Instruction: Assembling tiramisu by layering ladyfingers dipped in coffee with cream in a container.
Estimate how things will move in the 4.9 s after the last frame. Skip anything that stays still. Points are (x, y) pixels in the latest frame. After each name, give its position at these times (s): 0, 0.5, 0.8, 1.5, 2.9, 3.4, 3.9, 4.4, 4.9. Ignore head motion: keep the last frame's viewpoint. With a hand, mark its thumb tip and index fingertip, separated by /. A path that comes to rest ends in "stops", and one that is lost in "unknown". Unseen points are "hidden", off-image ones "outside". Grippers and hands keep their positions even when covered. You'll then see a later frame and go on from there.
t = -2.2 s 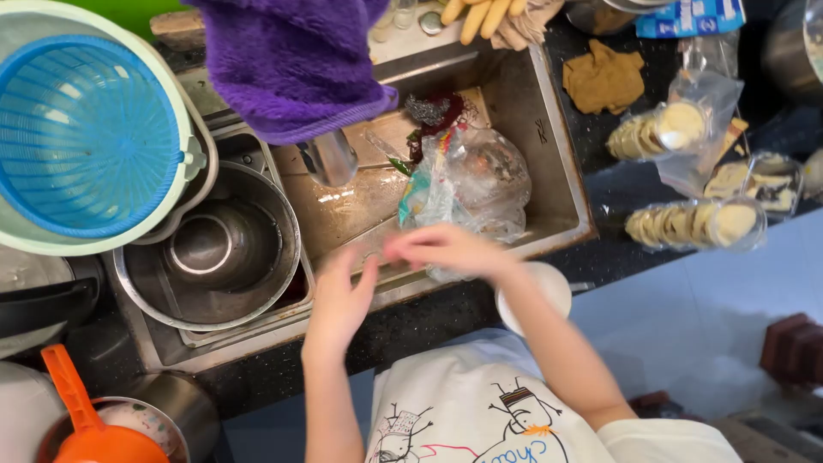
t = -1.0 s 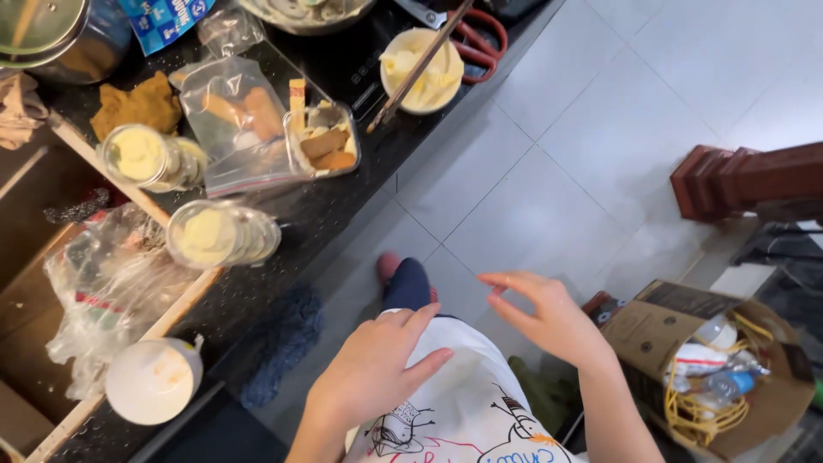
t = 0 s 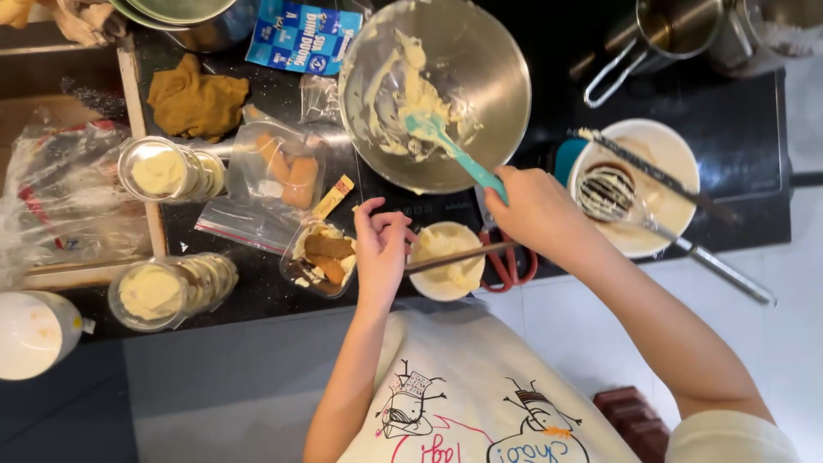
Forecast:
teal silicone spatula: (457, 154) (495, 177) (474, 162) (434, 120) (468, 169) (354, 284) (321, 289) (308, 288) (332, 278)
large steel mixing bowl: (435, 95) (435, 95) (408, 94) (409, 94) (390, 112) stops
square clear tiramisu container: (320, 260) (320, 260) (320, 260) (320, 260) (320, 260) (320, 260) (225, 295) (245, 285) (271, 277)
left hand: (399, 218)/(386, 201) (384, 194)/(359, 180) (387, 190)/(359, 163) (384, 185)/(356, 159) (258, 310)/(224, 305) (323, 307)/(231, 306) (322, 288)/(232, 286) (321, 287)/(233, 285) (323, 289)/(237, 281)
right hand: (486, 189)/(497, 188) (530, 207)/(534, 194) (503, 197)/(511, 183) (455, 150)/(482, 156) (521, 217)/(531, 201) (439, 289)/(437, 274) (407, 297)/(406, 291) (384, 285)/(391, 288) (411, 283)/(412, 274)

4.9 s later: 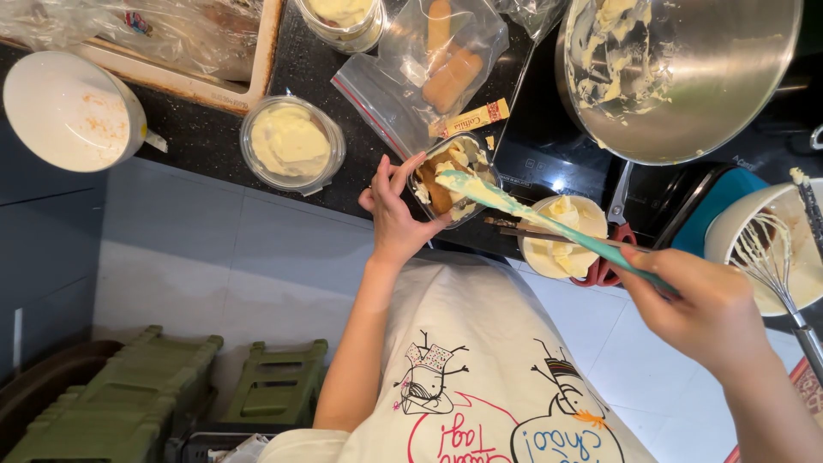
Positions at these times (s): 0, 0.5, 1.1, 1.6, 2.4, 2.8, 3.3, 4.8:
teal silicone spatula: (547, 224) (582, 237) (762, 145) (743, 70) (721, 34) (678, 95) (720, 106) (592, 227)
large steel mixing bowl: (679, 64) (679, 64) (679, 64) (691, 50) (712, 59) (720, 53) (734, 105) (734, 105)
square clear tiramisu container: (453, 180) (448, 181) (448, 181) (448, 181) (448, 181) (448, 181) (448, 181) (507, 186)
left hand: (453, 214)/(389, 158) (449, 255)/(379, 194) (545, 183)/(535, 134) (586, 122)/(562, 77) (578, 103)/(576, 45) (579, 91)/(575, 39) (571, 80)/(545, 10) (505, 224)/(447, 160)
right hand: (624, 273)/(634, 266) (646, 286)/(649, 274) (801, 207)/(801, 207) (782, 108)/(786, 118) (784, 58)/(788, 31) (759, 112)/(739, 103) (807, 140)/(782, 130) (666, 288)/(648, 246)

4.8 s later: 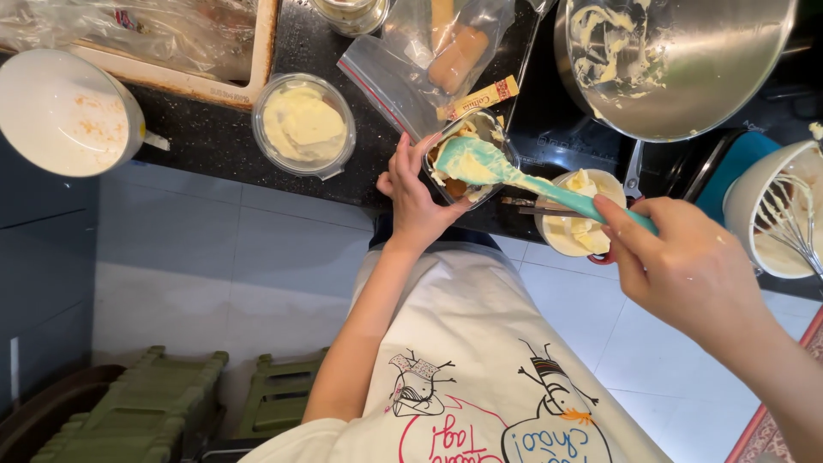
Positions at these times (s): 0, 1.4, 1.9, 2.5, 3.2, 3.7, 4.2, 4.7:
teal silicone spatula: (547, 189) (582, 171) (571, 178) (566, 177) (541, 163) (564, 171) (556, 186) (569, 186)
square clear tiramisu container: (469, 159) (477, 173) (477, 175) (473, 171) (470, 162) (471, 168) stops
left hand: (472, 199)/(407, 138) (464, 212)/(422, 121) (467, 213)/(425, 121) (467, 210)/(423, 122) (472, 207)/(420, 125) (465, 209)/(417, 126) (462, 204)/(409, 137) (457, 203)/(411, 141)
right hand: (620, 241)/(599, 201) (695, 192)/(641, 165) (620, 195)/(659, 189) (648, 196)/(636, 161) (627, 214)/(612, 164) (647, 179)/(637, 179) (611, 188)/(614, 200) (639, 192)/(636, 189)

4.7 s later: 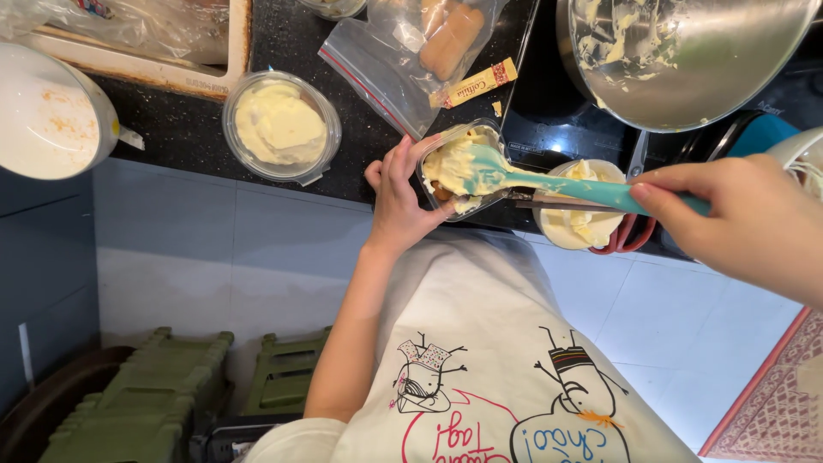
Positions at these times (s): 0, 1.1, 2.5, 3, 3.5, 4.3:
teal silicone spatula: (572, 188) (703, 167) hidden (714, 56) (653, 210) (554, 256)
large steel mixing bowl: (684, 51) (684, 51) (667, 48) (682, 89) stops
square clear tiramisu container: (463, 172) (476, 188) (476, 188) (476, 188) (476, 188) (472, 201)
left hand: (457, 202)/(407, 141) (411, 242)/(346, 188) outside outside (419, 270)/(363, 186) (457, 235)/(410, 179)
right hand: (646, 197)/(643, 192) (799, 196)/(770, 211) unknown

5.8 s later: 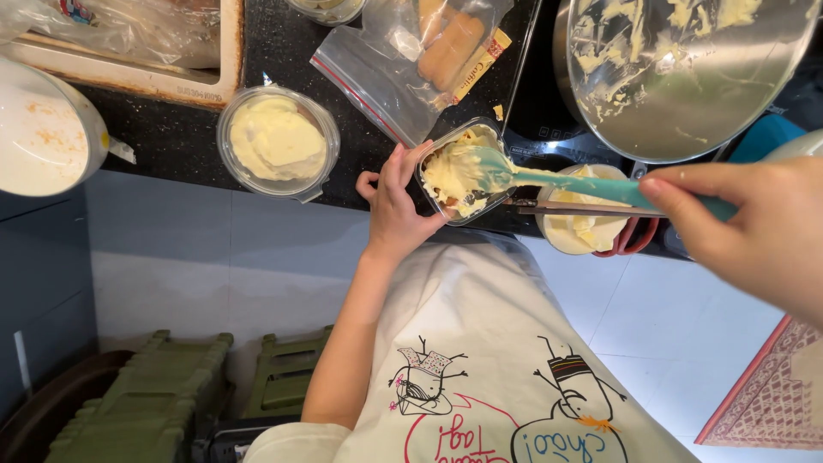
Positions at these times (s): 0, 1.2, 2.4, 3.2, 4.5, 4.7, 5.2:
teal silicone spatula: (585, 185) (579, 171) (593, 164) (557, 187) (615, 227) (603, 215) (724, 116)
square clear tiramisu container: (465, 171) (469, 182) (440, 160) (463, 150) (445, 157) stops
left hand: (454, 210)/(400, 148) (445, 205)/(414, 137) (462, 199)/(391, 151) (453, 180)/(384, 115) (448, 185)/(381, 121) (449, 183)/(379, 121) (447, 187)/(375, 119)
right hand: (651, 187)/(655, 176) (637, 165)/(635, 145) (649, 164)/(649, 153) (614, 180)/(622, 179) (745, 261)/(723, 271) (720, 236)/(699, 235) (794, 226)/(794, 203)

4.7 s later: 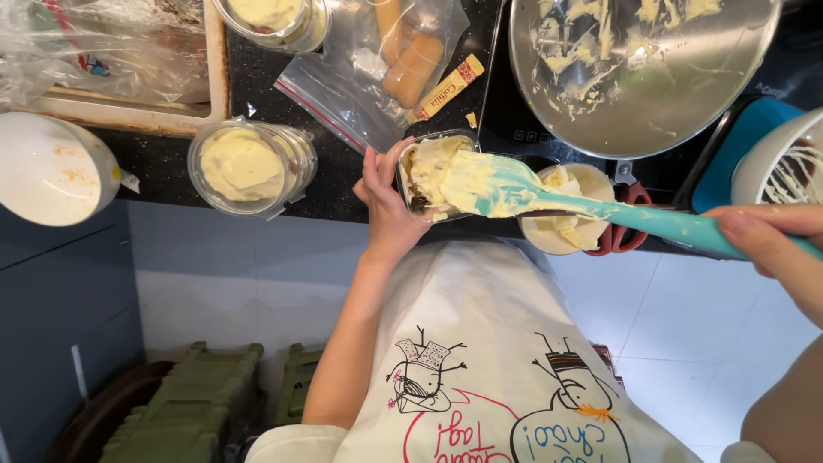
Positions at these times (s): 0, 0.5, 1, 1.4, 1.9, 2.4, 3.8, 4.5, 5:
teal silicone spatula: (611, 212) (719, 102) (637, 117) (621, 126) stops
square clear tiramisu container: (437, 176) (437, 177) (441, 176) (435, 179) (435, 187) (422, 200) stops
pair of wooden chopsticks: (556, 213) (556, 213) (556, 213) (556, 213) (560, 217) (575, 209) (687, 292) (581, 255) (440, 181)
zip bag of ladyfingers: (375, 69) (375, 69) (375, 69) (375, 69) (375, 69) (375, 69) (380, 60) (383, 61) (393, 44)
left hand: (448, 198)/(371, 149) (446, 202)/(366, 148) (451, 201)/(363, 145) (443, 203)/(354, 158) (444, 209)/(363, 173) (413, 231)/(339, 183) (363, 140)/(367, 139) (389, 134)/(385, 147) (392, 135)/(384, 139)
right hand: (726, 226)/(707, 226) (798, 210)/(795, 186) (674, 203)/(708, 172) (688, 282)/(716, 264) (562, 228)/(566, 211) (555, 217)/(563, 207) (676, 275)/(684, 267) (609, 255)/(618, 264) (417, 179)/(440, 177)

